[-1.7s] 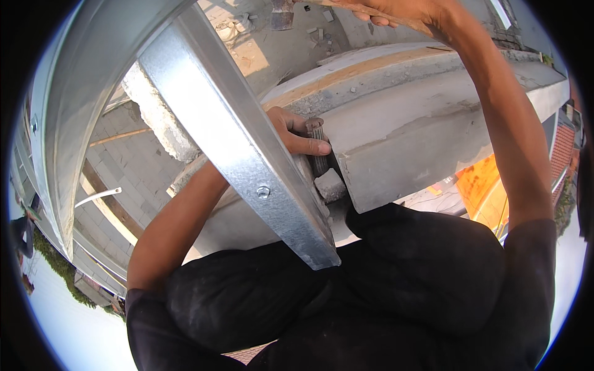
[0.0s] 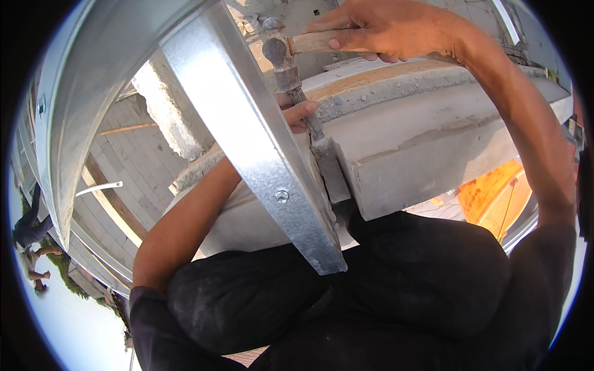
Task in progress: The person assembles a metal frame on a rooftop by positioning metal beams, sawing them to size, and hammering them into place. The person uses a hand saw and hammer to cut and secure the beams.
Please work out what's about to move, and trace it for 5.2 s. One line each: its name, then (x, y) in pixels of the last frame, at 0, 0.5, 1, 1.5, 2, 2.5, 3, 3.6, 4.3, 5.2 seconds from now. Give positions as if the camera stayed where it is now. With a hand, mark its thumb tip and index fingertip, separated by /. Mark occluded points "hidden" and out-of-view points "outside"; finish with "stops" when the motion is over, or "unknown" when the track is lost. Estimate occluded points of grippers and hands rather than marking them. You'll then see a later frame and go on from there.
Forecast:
ball-peen hammer with wooden handle: (293, 48) (268, 8) (300, 52) (318, 6) (316, 10) (330, 17) (308, 21) (338, 45) (306, 60) (308, 63)
short ribbed steel chisel: (308, 115) (310, 110) (312, 122) (321, 142) (319, 145) (316, 135) (322, 144) (312, 130) (316, 132) (319, 137)
left hand: (316, 102)/(300, 110) (321, 106)/(303, 111) (327, 124)/(309, 124) (326, 137)/(312, 131) (327, 140)/(306, 135) (330, 133)/(302, 133) (334, 138)/(305, 137) (326, 134)/(305, 123) (330, 142)/(303, 128) (338, 142)/(317, 134)
right hand: (311, 25)/(303, 21) (329, 35)/(314, 28) (320, 40)/(320, 41) outside (395, 9)/outside (399, 18)/outside (355, 12)/(334, 7) (396, 54)/(354, 40) (358, 71)/(343, 56) (354, 73)/(340, 57)

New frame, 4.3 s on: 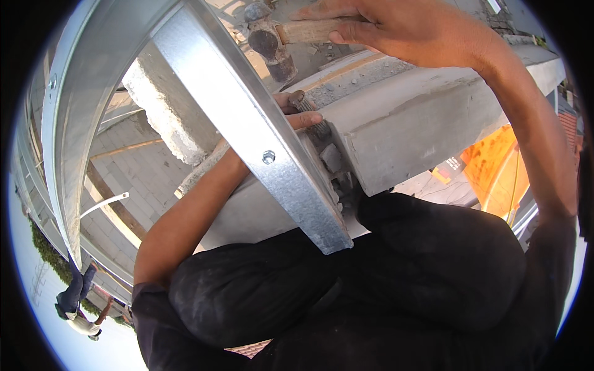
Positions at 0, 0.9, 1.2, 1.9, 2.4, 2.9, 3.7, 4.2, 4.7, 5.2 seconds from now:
ball-peen hammer with wooden handle: (282, 37) (286, 40) (280, 39) (290, 14) (264, 13) (289, 37) (284, 24) (328, 81) (294, 33) (303, 21)
short ribbed steel chisel: (310, 116) (313, 119) (313, 122) (308, 116) (305, 118) (306, 122) (308, 121) (318, 130) (318, 124) (314, 120)
left hand: (324, 122)/(297, 115) (331, 120)/(312, 119) (327, 120)/(311, 121) (323, 119)/(297, 115) (318, 119)/(294, 118) (319, 125)/(297, 126) (318, 122)/(299, 121) (327, 128)/(308, 124) (327, 127)/(304, 129) (325, 125)/(303, 121)
right hand: (328, 35)/(319, 32) (326, 39)/(317, 35) (317, 50)/(311, 46) outside outside (322, 18)/(307, 11) (334, 8)/outside (381, 53)/(344, 33) (364, 46)/(329, 29) (368, 3)/outside

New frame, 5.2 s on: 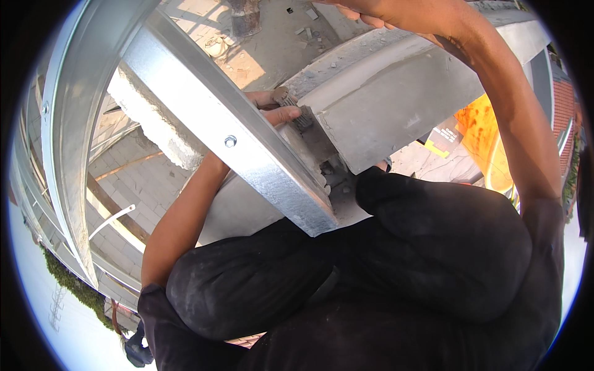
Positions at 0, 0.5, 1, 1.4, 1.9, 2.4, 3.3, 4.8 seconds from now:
ball-peen hammer with wooden handle: (245, 14) (279, 62) (242, 15) (265, 64) (243, 20) (261, 14) (221, 30) (240, 2)
short ribbed steel chisel: (292, 109) (295, 116) (293, 108) (298, 119) (283, 99) (283, 103) (286, 109) (290, 111)
left hand: (302, 111)/(284, 111) (303, 117)/(288, 109) (301, 112)/(285, 112) (300, 111)/(282, 116) (282, 92)/(276, 102) (280, 103)/(278, 98) (283, 105)/(283, 108) (298, 112)/(279, 110)
right hand: outside (343, 44)/(307, 24) (310, 21)/(279, 7) (307, 40)/(283, 31) outside (312, 11)/outside (273, 36)/(251, 27) outside

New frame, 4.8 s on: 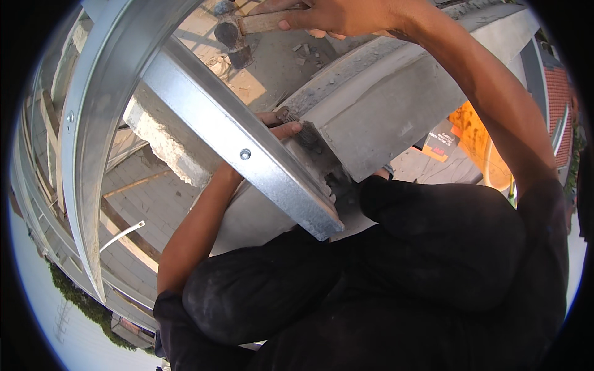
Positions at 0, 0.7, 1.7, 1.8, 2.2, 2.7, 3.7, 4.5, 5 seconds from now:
ball-peen hammer with wooden handle: (247, 28) (321, 24) (369, 43) (378, 60) (428, 73) (427, 62) (459, 124) (412, 197) (428, 165)
short ribbed steel chisel: (295, 126) (286, 111) (275, 103) (253, 115) (129, 211) (357, 211) (351, 178) (346, 178) (343, 178)
left hand: (303, 126)/(285, 125) (290, 112)/(278, 115) (281, 103)/(274, 102) (258, 101)/(257, 97) (123, 234)/(111, 204) (361, 222)/(354, 199) (345, 188)/(354, 177) (337, 178)/(348, 175) (333, 182)/(348, 179)
right hand: (265, 19)/(260, 16) (365, 36)/(345, 14) (441, 77)/(417, 39) (468, 105)/(452, 66) (466, 128)/(458, 98) (458, 113)/(442, 111) (458, 170)/(461, 148) (428, 201)/(432, 184) (433, 185)/(439, 169)

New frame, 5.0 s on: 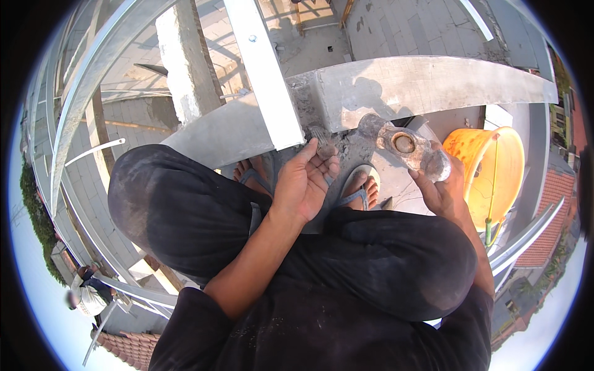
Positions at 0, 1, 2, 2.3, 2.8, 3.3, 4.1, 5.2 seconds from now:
ball-peen hammer with wooden handle: (408, 150) (364, 196) (393, 159) (381, 165) (381, 162) (373, 181) (357, 191) (397, 213)
right hand: (409, 173)/(418, 156) (381, 192)/(391, 178) (397, 174)/(405, 156) (391, 171)/(398, 154) (390, 167)/(398, 152) (386, 184)/(394, 165) (377, 198)/(383, 182) (383, 184)/(395, 170)

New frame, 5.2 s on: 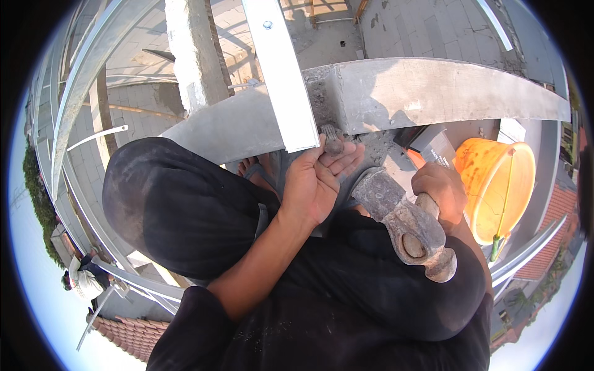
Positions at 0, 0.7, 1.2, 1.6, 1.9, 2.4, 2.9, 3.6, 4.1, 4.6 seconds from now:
ball-peen hammer with wooden handle: (410, 225) (382, 232) (363, 184) (356, 176) (387, 193) (405, 182) (419, 169) (398, 204) (369, 177) (369, 205)
short ribbed steel chisel: (332, 140) (333, 139) (332, 136) (320, 128) (333, 137) (338, 147) (330, 138) (337, 140) (334, 135) (326, 128)
left hand: (317, 137)/(340, 142) (320, 136)/(342, 143) (321, 137)/(340, 145) (315, 135)/(336, 143) (325, 146)/(345, 148) (325, 149)/(346, 159) (320, 138)/(342, 148) (324, 131)/(347, 137) (325, 133)/(347, 144) (321, 140)/(338, 147)
right hand: (398, 193)/(412, 179) (385, 209)/(401, 194) (384, 201)/(397, 186) (382, 191)/(395, 179) (390, 195)/(405, 179) (401, 192)/(415, 178) (411, 184)/(420, 166) (397, 190)/(413, 179) (391, 195)/(399, 179) (383, 203)/(393, 188)

